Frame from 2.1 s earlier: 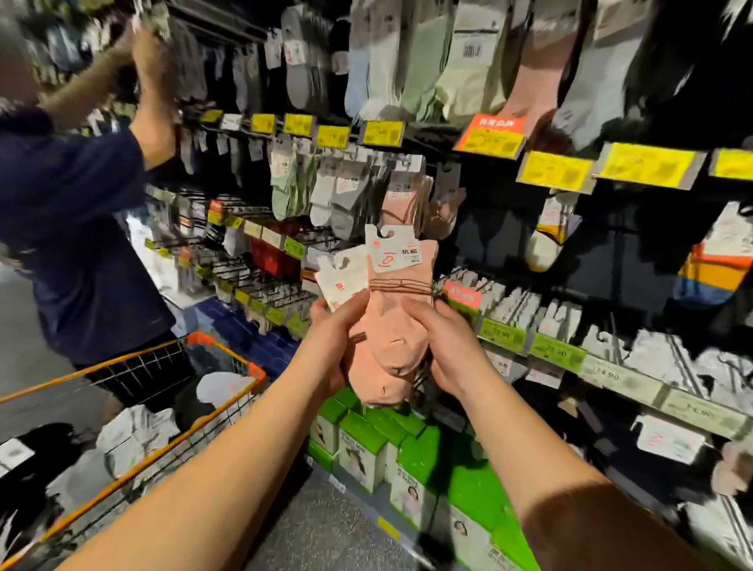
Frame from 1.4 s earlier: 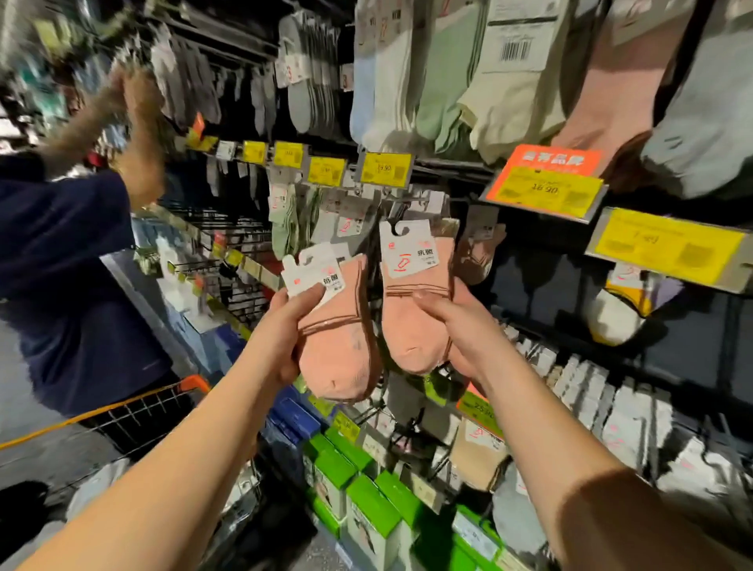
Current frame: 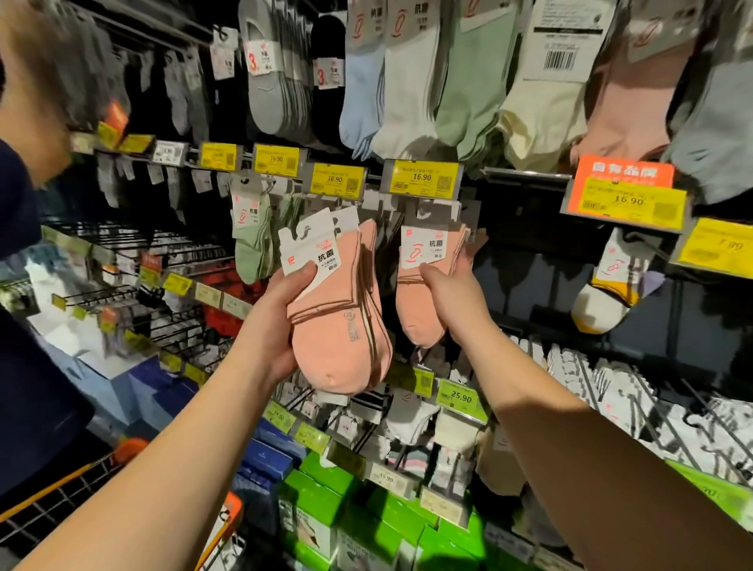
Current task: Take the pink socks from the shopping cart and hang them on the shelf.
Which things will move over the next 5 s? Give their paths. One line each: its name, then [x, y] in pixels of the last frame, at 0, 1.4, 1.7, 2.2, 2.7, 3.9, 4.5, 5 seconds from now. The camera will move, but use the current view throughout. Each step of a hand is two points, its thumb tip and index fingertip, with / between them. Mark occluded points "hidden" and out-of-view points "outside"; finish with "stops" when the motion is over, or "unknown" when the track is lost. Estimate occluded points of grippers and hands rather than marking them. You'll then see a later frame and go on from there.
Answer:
pink sock pack: [424, 285] [438, 260] hidden hidden hidden hidden hidden hidden
pink sock pack: [329, 312] [387, 317] [413, 305] [418, 283] [422, 276] [430, 263] hidden hidden
pink sock pack: [374, 318] [340, 277] [340, 313] [337, 315] [353, 310] [385, 330] [423, 297] [422, 282]
pink sock pack: hidden hidden [358, 254] [355, 258] [383, 265] [364, 250] [330, 296] [344, 291]
left hand: [316, 271]/[323, 263] [361, 286]/[346, 270] [336, 294]/[322, 265] [322, 286]/[312, 261] [341, 280]/[333, 253] [349, 270]/[348, 273] [315, 293]/[306, 274] [326, 283]/[320, 264]
right hand: [424, 262]/[435, 251] [399, 283]/[395, 272] [419, 272]/[421, 260] [426, 249]/[435, 239] [428, 252]/[449, 254] [386, 311]/[389, 293] [433, 276]/[439, 263] [434, 252]/[444, 246]

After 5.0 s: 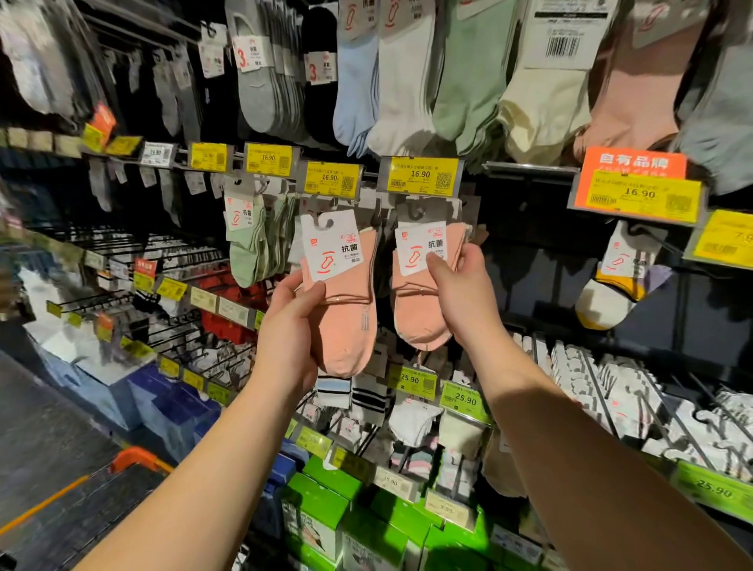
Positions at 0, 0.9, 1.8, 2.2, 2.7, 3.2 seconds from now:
pink sock pack: [341, 294] [366, 296] [411, 290] [415, 278] [421, 272] [450, 293]
left hand: [323, 286]/[316, 267] [348, 287]/[346, 266] [389, 275]/[387, 262] [392, 266]/[391, 261] [394, 268]/[386, 267] [446, 389]/[446, 387]
right hand: [434, 251]/[444, 244] [435, 258]/[463, 271] [425, 256]/[427, 260] [423, 255]/[446, 261] [419, 269]/[450, 269] [515, 406]/[507, 395]

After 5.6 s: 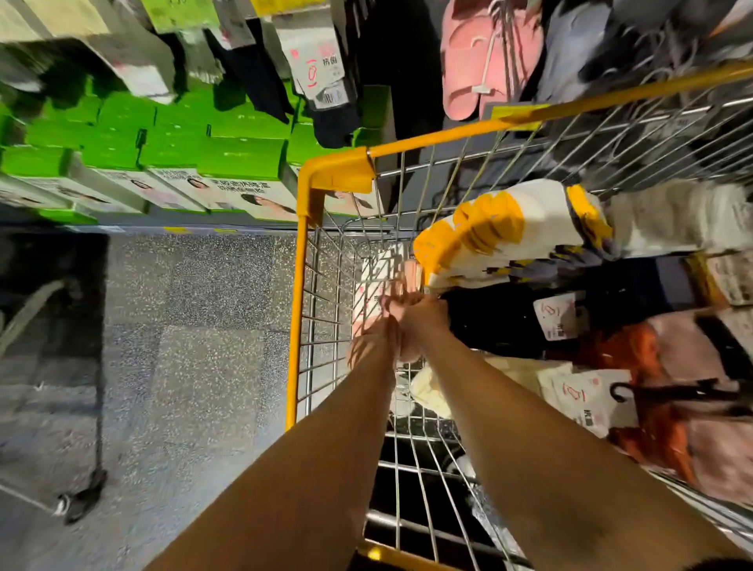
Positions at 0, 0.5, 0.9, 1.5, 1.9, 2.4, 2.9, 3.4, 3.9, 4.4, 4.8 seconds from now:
pink sock pack: hidden [389, 306] [418, 354] hidden hidden hidden hidden hidden hidden hidden hidden

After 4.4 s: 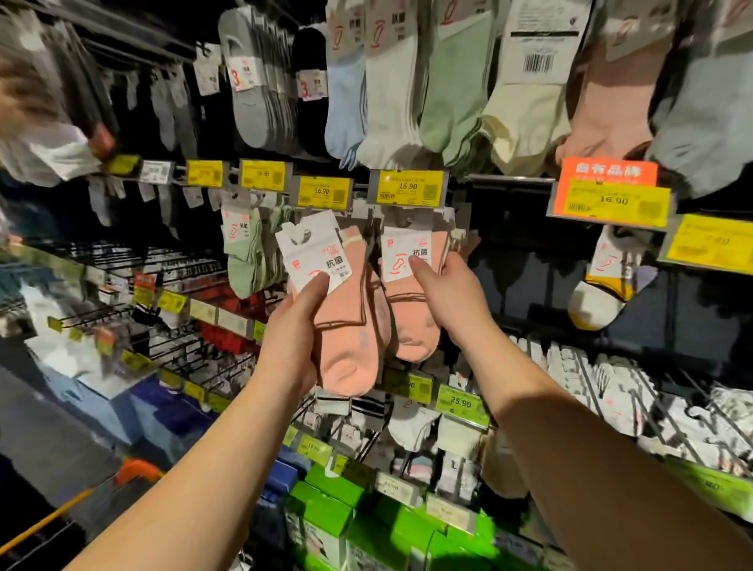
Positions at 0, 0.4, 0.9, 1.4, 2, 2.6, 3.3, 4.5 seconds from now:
pink sock pack: [411, 288] [415, 282] [416, 265] [416, 265] hidden hidden hidden hidden
pink sock pack: [340, 311] [349, 313] [362, 328] [387, 333] [409, 294] [416, 284] hidden hidden
pink sock pack: [376, 312] [385, 311] [400, 322] [353, 277] [330, 308] [355, 301] [397, 297] [420, 292]
left hand: [326, 281]/[337, 276] [332, 284]/[339, 281] [353, 302]/[357, 293] [374, 295]/[363, 300] [311, 297]/[319, 295] [338, 288]/[343, 286] [380, 279]/[381, 280] [385, 321]/[388, 330]
right hand: [417, 252]/[426, 257] [425, 247]/[449, 256] [435, 264]/[450, 268] [397, 308]/[393, 294] [418, 255]/[425, 248] [426, 250]/[450, 254] [410, 265]/[410, 267] [461, 330]/[471, 347]

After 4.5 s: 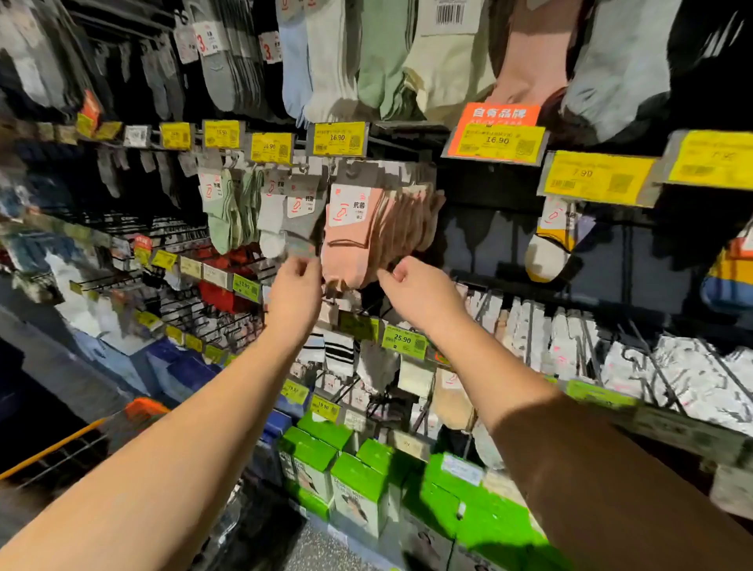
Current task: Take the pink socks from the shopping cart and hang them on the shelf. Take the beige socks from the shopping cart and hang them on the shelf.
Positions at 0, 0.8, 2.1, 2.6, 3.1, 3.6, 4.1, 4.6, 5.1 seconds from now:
beige sock pack: hidden hidden outside outside hidden hidden hidden outside [463, 435]
beige sock pack: hidden hidden hidden hidden hidden hidden outside outside [402, 398]
bunch of beige sock packs: hidden hidden hidden hidden hidden hidden outside outside [388, 415]
left hand: [317, 258]/[322, 267] outside outside outside unknown
right hand: [381, 264]/[395, 282] outside outside outside unknown

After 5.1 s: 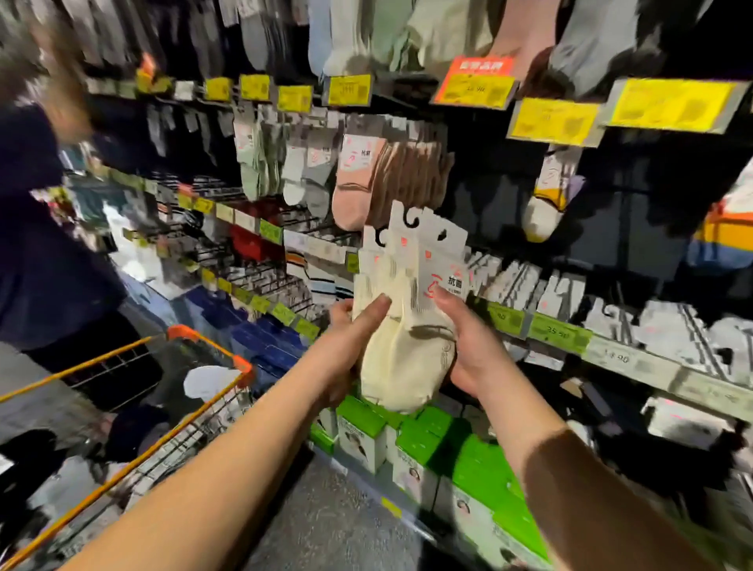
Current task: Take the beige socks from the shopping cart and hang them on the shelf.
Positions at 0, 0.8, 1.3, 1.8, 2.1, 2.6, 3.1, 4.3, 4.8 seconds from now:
beige sock pack: [418, 320] [396, 232] [395, 198] [414, 173] [422, 181] [423, 178] [372, 158] hidden hidden
beige sock pack: [379, 300] [364, 232] [332, 199] [335, 206] [331, 206] [328, 208] [323, 236] [411, 181] [415, 184]
bunch of beige sock packs: [367, 312] [355, 249] [345, 239] [352, 247] [350, 248] [344, 253] [305, 251] [317, 208] [319, 203]
left hand: [385, 296]/[372, 304] [368, 228]/[359, 227] [330, 213]/[328, 205] [331, 224]/[328, 212] [329, 222]/[325, 210] [324, 226]/[319, 212] [320, 253]/[316, 243] [298, 187]/[302, 182] [300, 181]/[305, 176]
right hand: [420, 289]/[408, 291] [398, 220]/[392, 213] [403, 180]/[401, 171] [416, 155]/[420, 144] [422, 160]/[431, 158] [413, 162]/[445, 176] [316, 218]/[322, 212] [410, 152]/[423, 146] [415, 156]/[436, 160]

